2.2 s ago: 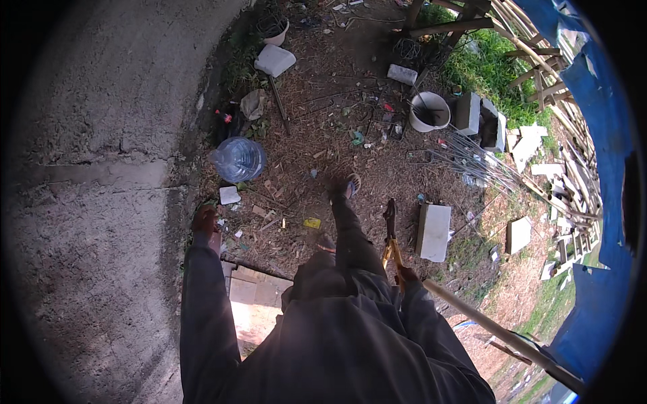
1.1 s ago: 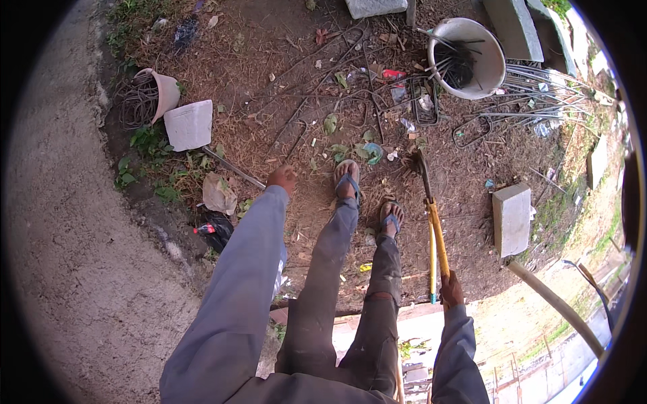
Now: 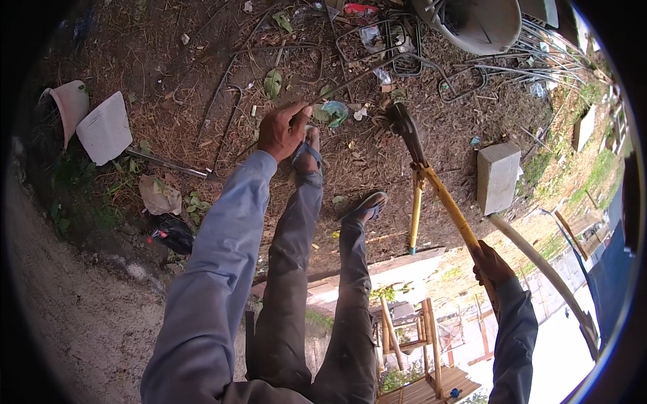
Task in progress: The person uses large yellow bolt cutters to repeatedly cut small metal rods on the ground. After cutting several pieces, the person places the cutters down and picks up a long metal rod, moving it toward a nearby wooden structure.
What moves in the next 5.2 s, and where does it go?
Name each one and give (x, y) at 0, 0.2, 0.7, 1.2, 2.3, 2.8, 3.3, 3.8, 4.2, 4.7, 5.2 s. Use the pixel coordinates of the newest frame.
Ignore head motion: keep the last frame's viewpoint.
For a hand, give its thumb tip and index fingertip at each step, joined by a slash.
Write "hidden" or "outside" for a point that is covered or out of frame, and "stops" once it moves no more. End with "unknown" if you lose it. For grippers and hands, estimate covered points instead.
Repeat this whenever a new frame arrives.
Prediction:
large yellow bolt cutters: (443, 197) (448, 200) (439, 199) (433, 194) (426, 193) (421, 192) (396, 203) (422, 205) (428, 203) (409, 212) (427, 233)
thin metal rod: (339, 89) (354, 116) (349, 102) (357, 119) (359, 121) (367, 112) (372, 107) (377, 109) (381, 111) (374, 109) hidden
left hand: (310, 111)/(306, 106) (341, 118)/(336, 115) (334, 108)/(331, 107) (337, 125)/(334, 125) (337, 125)/(334, 125) (352, 122)/(351, 107) (368, 112)/(371, 105) (373, 113)/(370, 112) (375, 112)/(373, 113) (377, 116)/(372, 108) (436, 246)/(428, 248)
right hand: (477, 245)/(475, 254) (476, 247)/(477, 253) (470, 253)/(470, 263) (459, 266)/(463, 263) (436, 261)/(441, 250) (429, 253)/(439, 241) (412, 355)/(414, 352) outside/(459, 396) (467, 394)/(466, 390) (436, 352)/(444, 352) (433, 368)/(436, 370)

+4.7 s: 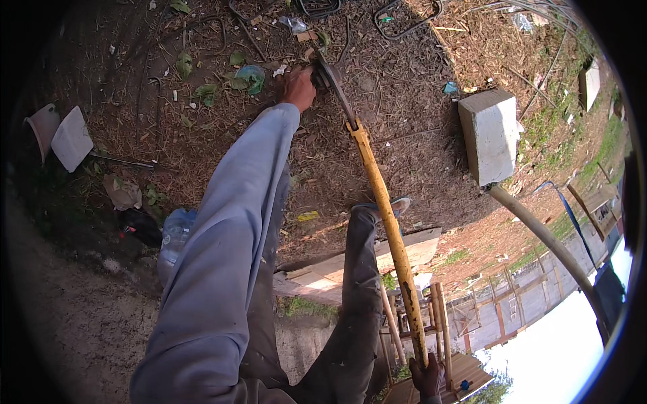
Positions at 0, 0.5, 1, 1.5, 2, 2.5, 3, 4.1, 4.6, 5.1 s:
large yellow bolt cutters: (379, 192) (381, 217) (380, 210) (354, 176) (355, 164) (360, 149) (361, 156) (369, 160) (374, 156) (385, 157)
thin metal rod: (308, 76) hidden hidden hidden hidden (326, 77) hidden hidden (217, 128) (217, 128)
short hooked metal rod: (158, 111) (158, 111) (158, 111) (158, 111) (158, 111) (158, 111) (158, 111) (158, 111) (158, 111) (157, 98)
left hand: (314, 83)/(309, 75) (400, 234)/(391, 237) (387, 209)/(383, 213) (378, 189)/(371, 191) (373, 186)/(360, 190) (307, 54)/(301, 52) (354, 56)/(352, 49) (236, 98)/(234, 88) (203, 139)/(197, 138) (162, 100)/(156, 104)
right hand: (412, 362)/(423, 361) (408, 380)/(413, 381) (406, 312)/(413, 310) (396, 262)/(401, 261) (386, 234)/(394, 226) (367, 182)/(377, 183) (368, 186)/(380, 186) (373, 188)/(382, 188) (376, 186)/(382, 188) (381, 187)/(386, 190)

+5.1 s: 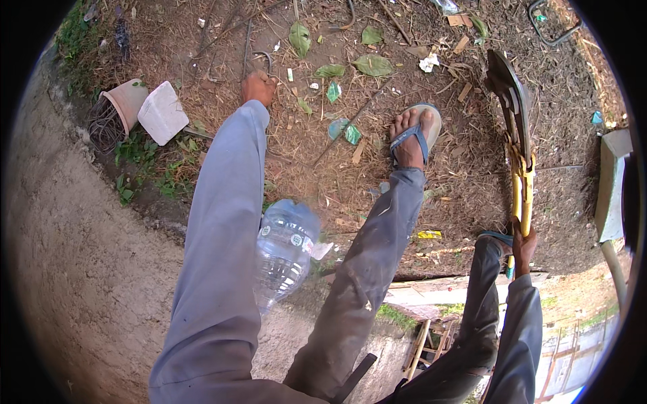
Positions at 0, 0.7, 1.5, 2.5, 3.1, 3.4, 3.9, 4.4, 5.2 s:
large yellow bolt cutters: (525, 187) (523, 184) (522, 183) (517, 188) (512, 183) (513, 185) (507, 181) (516, 190) (532, 224)
short hooked metal rod: (266, 76) (295, 150) (351, 124) stops
long metal rod with U-shaped bend: (265, 10) (265, 10) (265, 10) (315, 56) (350, 0) (438, 20) (442, 50) (442, 57) (441, 76)
left hand: (273, 80)/(265, 83) (252, 142)/(253, 149) (294, 122)/(288, 123) (303, 52)/(283, 47) (306, 25)/(289, 23) (439, 36)/(427, 37) (427, 61)/(420, 51) (442, 67)/(434, 65) (453, 78)/(442, 74)
right hand: (515, 222)/(518, 226) (517, 217)/(518, 226) (514, 217)/(515, 229) (514, 221)/(517, 228) (512, 216)/(515, 227) (512, 216)/(515, 223) (506, 236)/(514, 231) (516, 280)/(521, 277) (519, 371)/(528, 330)

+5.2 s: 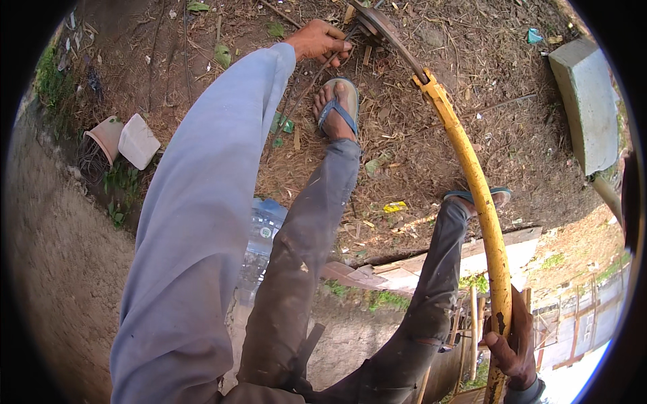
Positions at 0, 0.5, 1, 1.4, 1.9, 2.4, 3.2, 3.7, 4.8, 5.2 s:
large yellow bolt cutters: (465, 157) (467, 156) (466, 163) (464, 166) (465, 166) (484, 188) (478, 154) (481, 161) (482, 152) (477, 165)
long metal rod with U-shaped bend: (342, 48) (350, 37) (348, 36) (352, 38) (349, 33) (347, 35) (345, 38) (341, 35) (362, 27) (361, 25)
left hand: (352, 46)/(347, 47) (350, 46)/(344, 50) (349, 40)/(346, 36) (349, 43)/(347, 37) (347, 37)/(336, 28) (486, 152)/(472, 150) (331, 58)/(340, 45) (329, 40)/(334, 34) (358, 32)/(359, 42) (353, 32)/(349, 42)
right hand: (491, 332)/(503, 282) (496, 327)/(496, 318) outside/(473, 387) (473, 369)/(477, 361) (495, 359)/(512, 353) (492, 375)/(508, 363) (488, 385)/(507, 381) outside outside outside

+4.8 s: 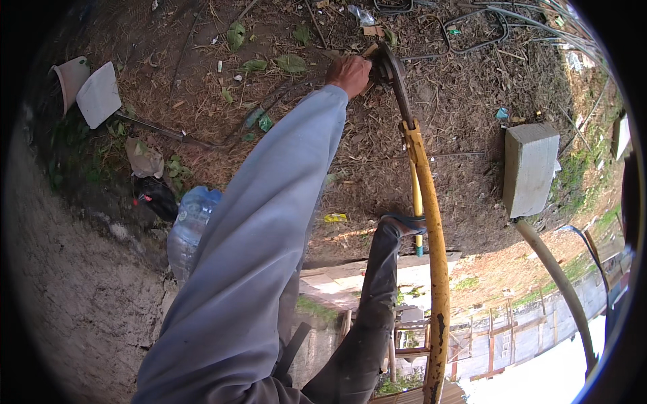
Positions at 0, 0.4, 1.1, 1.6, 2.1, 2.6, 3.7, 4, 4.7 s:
large yellow bolt cutters: (427, 187) (420, 196) (429, 226) (413, 209) (416, 199) (421, 199) (416, 229) (421, 221) (404, 195)
long metal rod with U-shaped bend: (372, 63) (372, 61) (397, 74) (397, 74) (371, 61) (371, 59) hidden hidden hidden
left hand: (367, 65)/(361, 72) (363, 64)/(353, 69) (441, 213)/(423, 207) (355, 99)/(352, 79) (356, 67)/(352, 64) (359, 62)/(352, 65) (418, 192)/(415, 192) (422, 189)/(419, 191) (416, 185)/(411, 184)
right hand: outside (411, 399)/(423, 401) (421, 377)/(426, 374) (422, 377)/(429, 372) (420, 391)/(433, 388) outside (417, 333)/(422, 334) (424, 317)/(430, 318) (419, 289)/(423, 291)

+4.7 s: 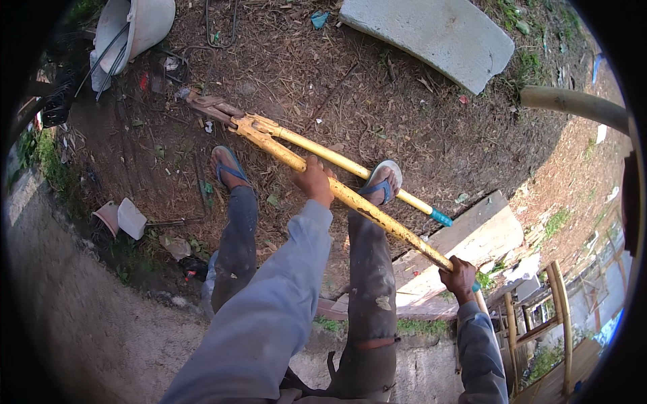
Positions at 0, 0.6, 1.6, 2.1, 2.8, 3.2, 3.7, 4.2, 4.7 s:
large yellow bolt cutters: (315, 174) (315, 165) (314, 156) (315, 155) (319, 152) (328, 149) (331, 141) (352, 131) (362, 137)
long rusty metal rod: hidden hidden hidden hidden hidden hidden (114, 141) (114, 141) (127, 153)
left hand: (313, 157)/(310, 159) (300, 133)/(289, 128) (299, 109)/(311, 104) (258, 60)/(250, 54) (130, 40)/(131, 42) (170, 105)/(165, 99) (191, 199)/(192, 200) (155, 172)/(148, 170) (147, 146)/(148, 146)
right hand: (442, 268)/(449, 267) (415, 230)/(423, 220) (363, 197)/(370, 182) (364, 196)/(371, 184) (363, 195)/(377, 185) (367, 193)/(380, 184) (371, 199)/(387, 193) (381, 198)/(395, 198) (388, 203)/(399, 206)

